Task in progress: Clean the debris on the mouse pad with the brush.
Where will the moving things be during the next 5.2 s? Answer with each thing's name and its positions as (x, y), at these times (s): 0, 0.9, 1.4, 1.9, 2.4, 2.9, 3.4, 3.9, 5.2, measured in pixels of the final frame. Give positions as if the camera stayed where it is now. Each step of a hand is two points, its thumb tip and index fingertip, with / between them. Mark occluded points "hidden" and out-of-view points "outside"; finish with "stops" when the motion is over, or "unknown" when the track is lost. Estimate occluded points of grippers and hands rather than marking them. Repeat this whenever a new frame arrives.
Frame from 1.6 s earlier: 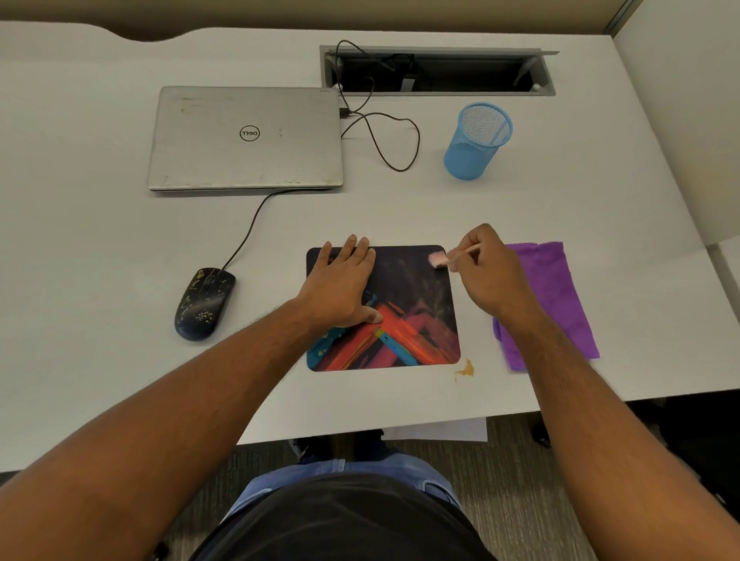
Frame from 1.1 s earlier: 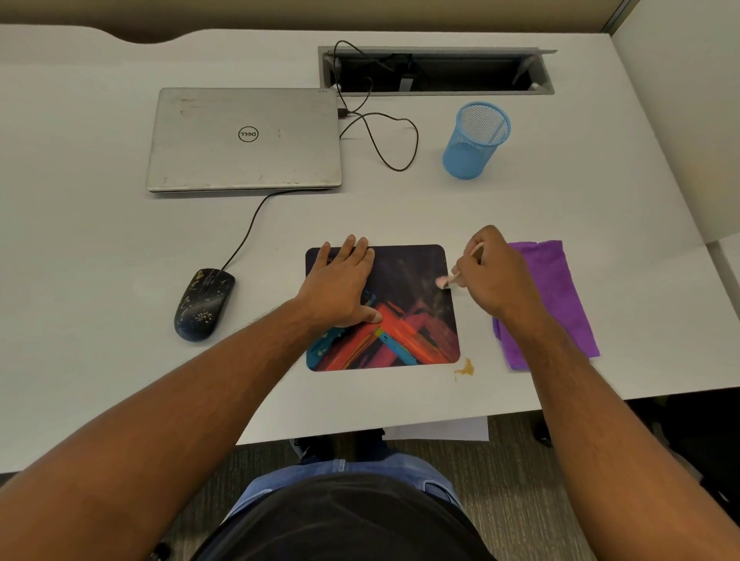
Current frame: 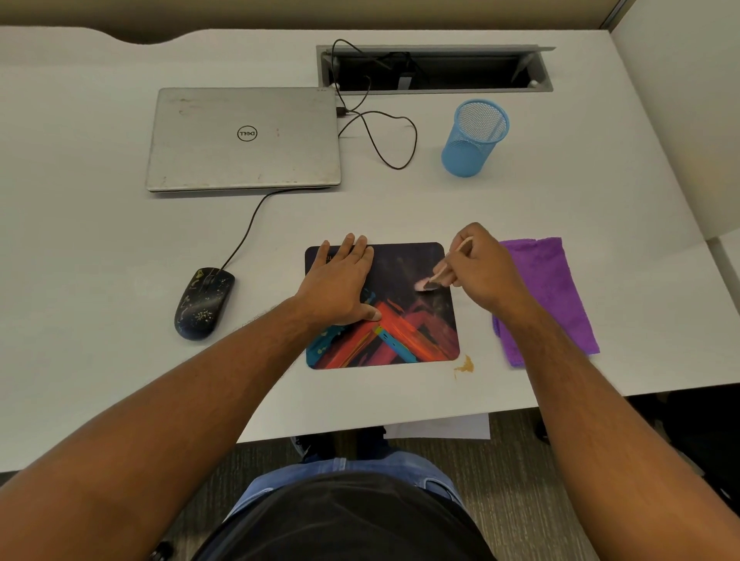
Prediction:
small wooden brush with pink bristles: (445, 267) (459, 266) (472, 269) (461, 296) (450, 302) (435, 277) (421, 289) (430, 325) (475, 329)
right hand: (451, 245)/(455, 245) (469, 253)/(469, 256) (477, 271)/(478, 272) (465, 278)/(465, 279) (460, 271)/(460, 274) (442, 264)/(442, 266) (426, 289)/(426, 286) (428, 309)/(430, 309) (478, 321)/(482, 317)

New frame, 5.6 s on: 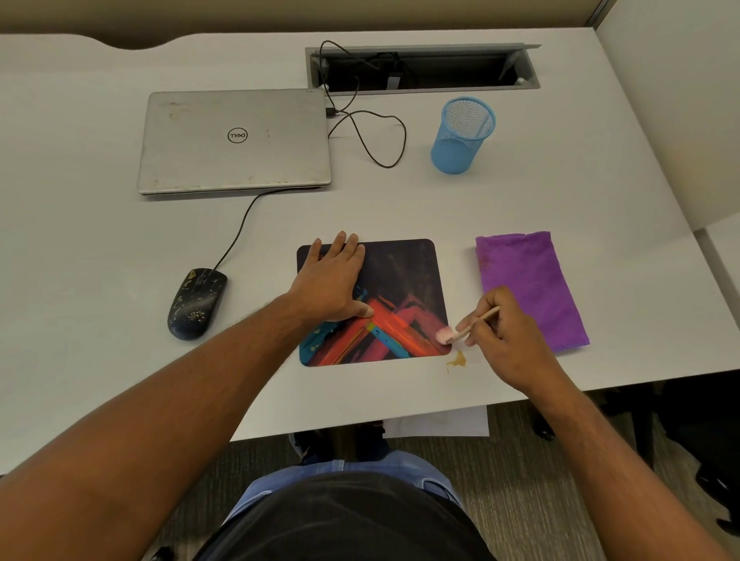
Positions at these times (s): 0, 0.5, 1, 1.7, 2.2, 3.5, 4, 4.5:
small wooden brush with pink bristles: (467, 327) (454, 342) (443, 341) (469, 330) (465, 341) (474, 330) (474, 327) (461, 327)
right hand: (474, 318)/(477, 315) (454, 328)/(457, 321) (448, 324)/(454, 317) (474, 322)/(480, 317) (468, 324)/(474, 314) (478, 316)/(482, 314) (477, 318)/(480, 314) (461, 317)/(465, 307)

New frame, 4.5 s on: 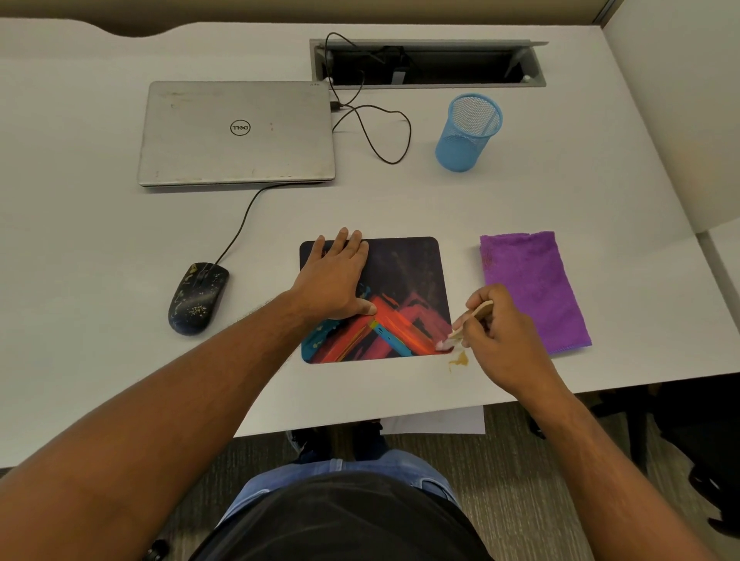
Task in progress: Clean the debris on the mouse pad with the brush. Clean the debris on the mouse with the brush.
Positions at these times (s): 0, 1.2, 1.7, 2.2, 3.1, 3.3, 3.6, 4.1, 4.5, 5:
small wooden brush with pink bristles: (465, 326) (301, 280) (242, 253) (217, 275) (216, 271) (216, 273) (209, 293) (203, 318) (201, 327) (230, 309)
left hand: (380, 306)/(366, 237) (191, 352)/(170, 252) (192, 348)/(196, 259) (202, 345)/(197, 261) stops
right hand: (465, 315)/(469, 306) (306, 270)/(308, 267) (245, 243)/(249, 242) (222, 263)/(220, 261) (222, 270)/(220, 265) (223, 263)/(220, 257) (215, 287)/(216, 284) (212, 316)/(209, 312) (214, 327)/(210, 319) (244, 298)/(242, 294)

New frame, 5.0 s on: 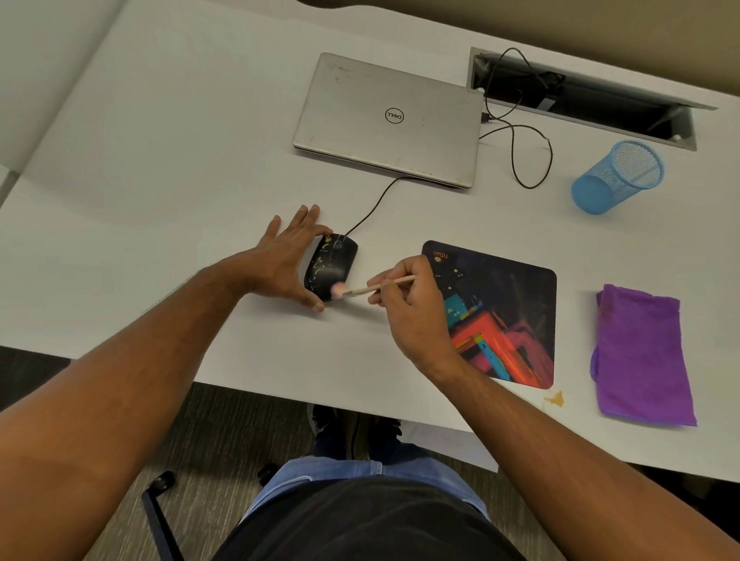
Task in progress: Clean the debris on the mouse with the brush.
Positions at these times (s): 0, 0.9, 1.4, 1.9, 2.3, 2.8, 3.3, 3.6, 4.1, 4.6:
small wooden brush with pink bristles: (372, 287) (376, 235) (371, 235) (371, 233) (369, 243) (348, 298) (367, 291) (355, 298) (402, 298) (467, 273)
left hand: (324, 310)/(330, 231) (326, 310)/(330, 229) (326, 311)/(330, 230) (325, 309)/(329, 230) (325, 310)/(329, 230) (325, 308)/(329, 229) (325, 309)/(330, 228) (325, 308)/(329, 228) (335, 291)/(331, 216) (425, 221)/(417, 187)
right hand: (387, 280)/(389, 276) (383, 237)/(381, 233) (379, 232)/(373, 228) (386, 226)/(382, 221) (380, 243)/(377, 237) (361, 306)/(358, 297) (380, 298)/(379, 289) (364, 309)/(361, 296) (425, 292)/(421, 285) (493, 270)/(489, 266)

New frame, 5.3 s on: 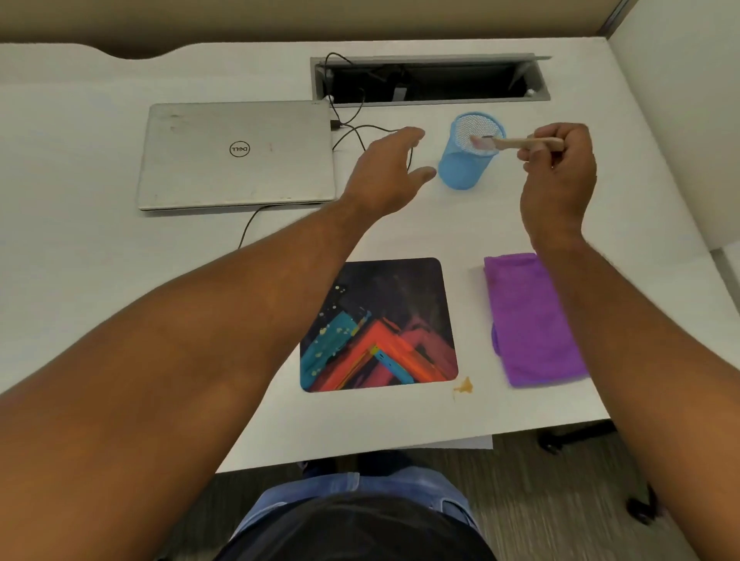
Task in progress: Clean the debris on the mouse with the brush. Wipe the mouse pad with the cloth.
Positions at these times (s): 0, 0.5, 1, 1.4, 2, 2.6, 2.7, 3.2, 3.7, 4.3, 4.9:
small wooden brush with pink bristles: (517, 142) (493, 140) (484, 150) stops
purple cloth: (535, 319) (535, 319) (535, 319) (535, 319) (535, 319) (544, 298) (545, 296) (387, 291) (347, 305) (348, 304) (342, 320)
left hand: (434, 168)/(420, 130) (474, 150)/(460, 104) (479, 149)/(464, 104) (479, 150)/(465, 108) (462, 211)/(459, 177) (409, 285)/(406, 270) (379, 288)/(378, 271) (309, 320)/(296, 267) (311, 332)/(300, 267) stops
right hand: (542, 149)/(537, 140) (509, 138)/(507, 132) (484, 156)/(486, 140) (502, 164)/(506, 136) (520, 280)/(555, 270) (531, 309)/(545, 291) (538, 302)/(546, 288) (389, 287)/(382, 257) (328, 312)/(313, 271) (328, 310)/(314, 272) (322, 328)/(305, 292)

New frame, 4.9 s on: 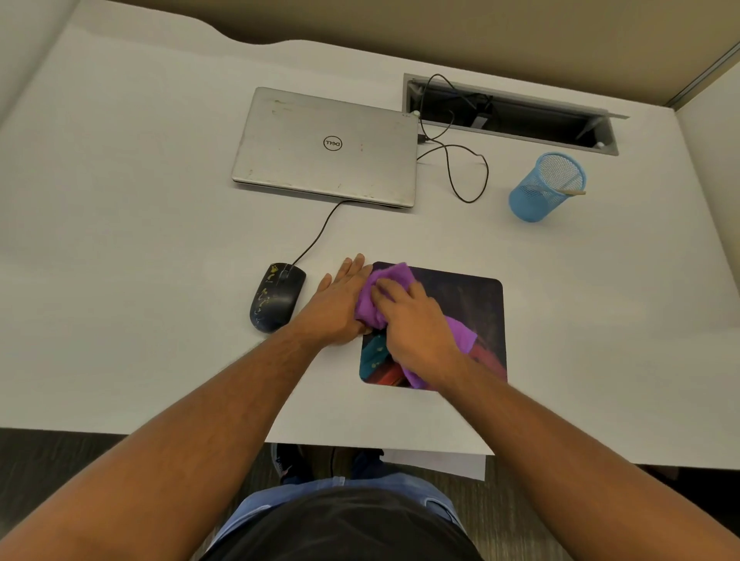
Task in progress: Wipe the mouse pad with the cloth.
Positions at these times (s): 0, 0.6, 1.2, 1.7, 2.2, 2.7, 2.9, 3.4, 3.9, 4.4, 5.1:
purple cloth: (410, 319) (412, 325) (414, 315) (427, 328) (433, 339) (436, 345) (431, 319) (436, 347) (420, 348) (416, 327) (415, 335)
left hand: (373, 323)/(370, 261) (378, 318)/(367, 258) (376, 323)/(368, 255) (373, 324)/(373, 260) (374, 326)/(373, 262) (373, 325)/(373, 261) (372, 325)/(372, 262) (372, 325)/(374, 262) (375, 321)/(375, 264) (360, 308)/(375, 265) (355, 306)/(374, 263)
right hand: (386, 323)/(375, 286) (386, 328)/(368, 295) (391, 320)/(379, 280) (409, 323)/(402, 284) (412, 337)/(407, 298) (415, 336)/(412, 296) (407, 324)/(402, 284) (411, 342)/(409, 302) (394, 352)/(387, 315) (387, 328)/(380, 292) (381, 351)/(374, 309)

